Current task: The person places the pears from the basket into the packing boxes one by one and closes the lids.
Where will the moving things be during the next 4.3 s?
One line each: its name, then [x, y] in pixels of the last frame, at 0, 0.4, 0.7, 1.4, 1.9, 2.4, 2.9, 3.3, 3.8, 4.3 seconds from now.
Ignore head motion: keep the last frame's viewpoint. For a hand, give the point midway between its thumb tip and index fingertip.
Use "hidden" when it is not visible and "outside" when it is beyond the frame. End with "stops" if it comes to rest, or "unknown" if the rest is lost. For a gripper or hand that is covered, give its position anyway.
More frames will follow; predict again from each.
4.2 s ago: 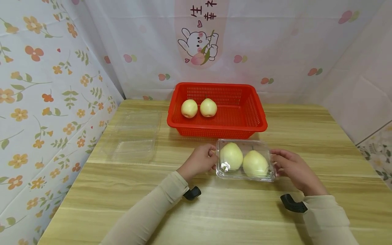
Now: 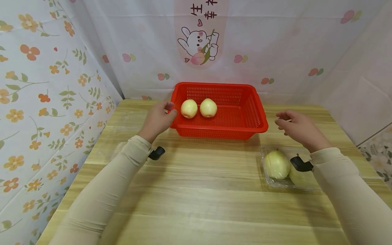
left hand: [176, 109] [174, 108] [174, 109] [174, 111] [174, 113] [174, 112] [159, 113] [128, 122] [102, 137] [107, 143]
right hand: [277, 118] [269, 112] [267, 110] [262, 112] stops

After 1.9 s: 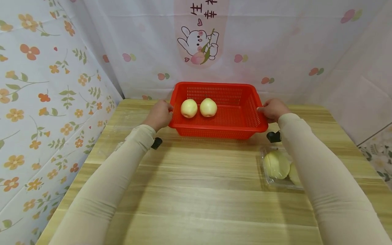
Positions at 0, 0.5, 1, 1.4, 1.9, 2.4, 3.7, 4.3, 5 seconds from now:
open clear plastic clamshell box: [128, 135] [128, 135] [128, 135] [128, 135] [128, 135] [128, 135] [146, 145] [150, 153] [151, 157]
left hand: [174, 113] [174, 112] [159, 112] [128, 121] [102, 137] [107, 143] [117, 152] [119, 155] [123, 155]

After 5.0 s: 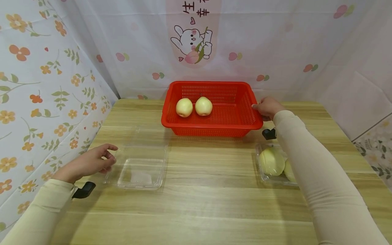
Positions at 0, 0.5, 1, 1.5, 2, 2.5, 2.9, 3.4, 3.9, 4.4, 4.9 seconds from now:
open clear plastic clamshell box: [141, 156] [143, 159] [143, 166] [149, 170] [156, 173] [171, 171] [179, 169] [185, 169] [189, 169] [196, 169] [206, 169]
left hand: [118, 155] [121, 158] [120, 165] [125, 168] [133, 170] [147, 170] [154, 171] [161, 172] [166, 172] [173, 172] [183, 172]

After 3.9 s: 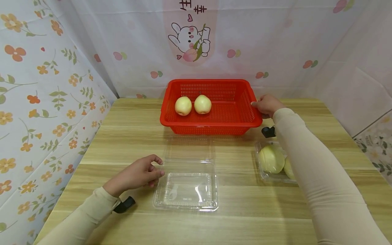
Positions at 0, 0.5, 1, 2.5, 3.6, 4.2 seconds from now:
open clear plastic clamshell box: [188, 168] [196, 168] [205, 168] stops
left hand: [165, 171] [172, 171] [182, 170] [182, 132] [196, 97] [198, 93]

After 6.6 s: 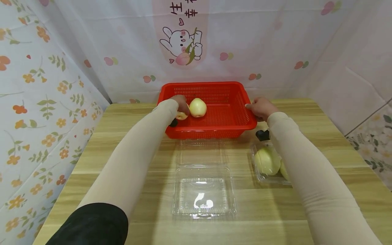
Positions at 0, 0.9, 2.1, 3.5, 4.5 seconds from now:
pale yellow pear: [180, 111] [182, 106] [183, 107] [183, 122] [185, 149]
left hand: [189, 112] [190, 103] [192, 104] [190, 119] [193, 147]

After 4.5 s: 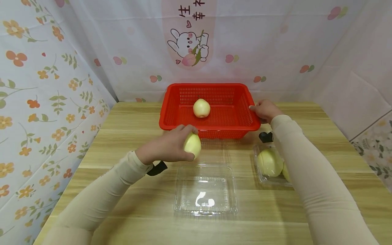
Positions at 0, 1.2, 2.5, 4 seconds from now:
pale yellow pear: [189, 146] [191, 171] [193, 183] [192, 186]
left hand: [196, 146] [199, 173] [200, 185] [198, 181]

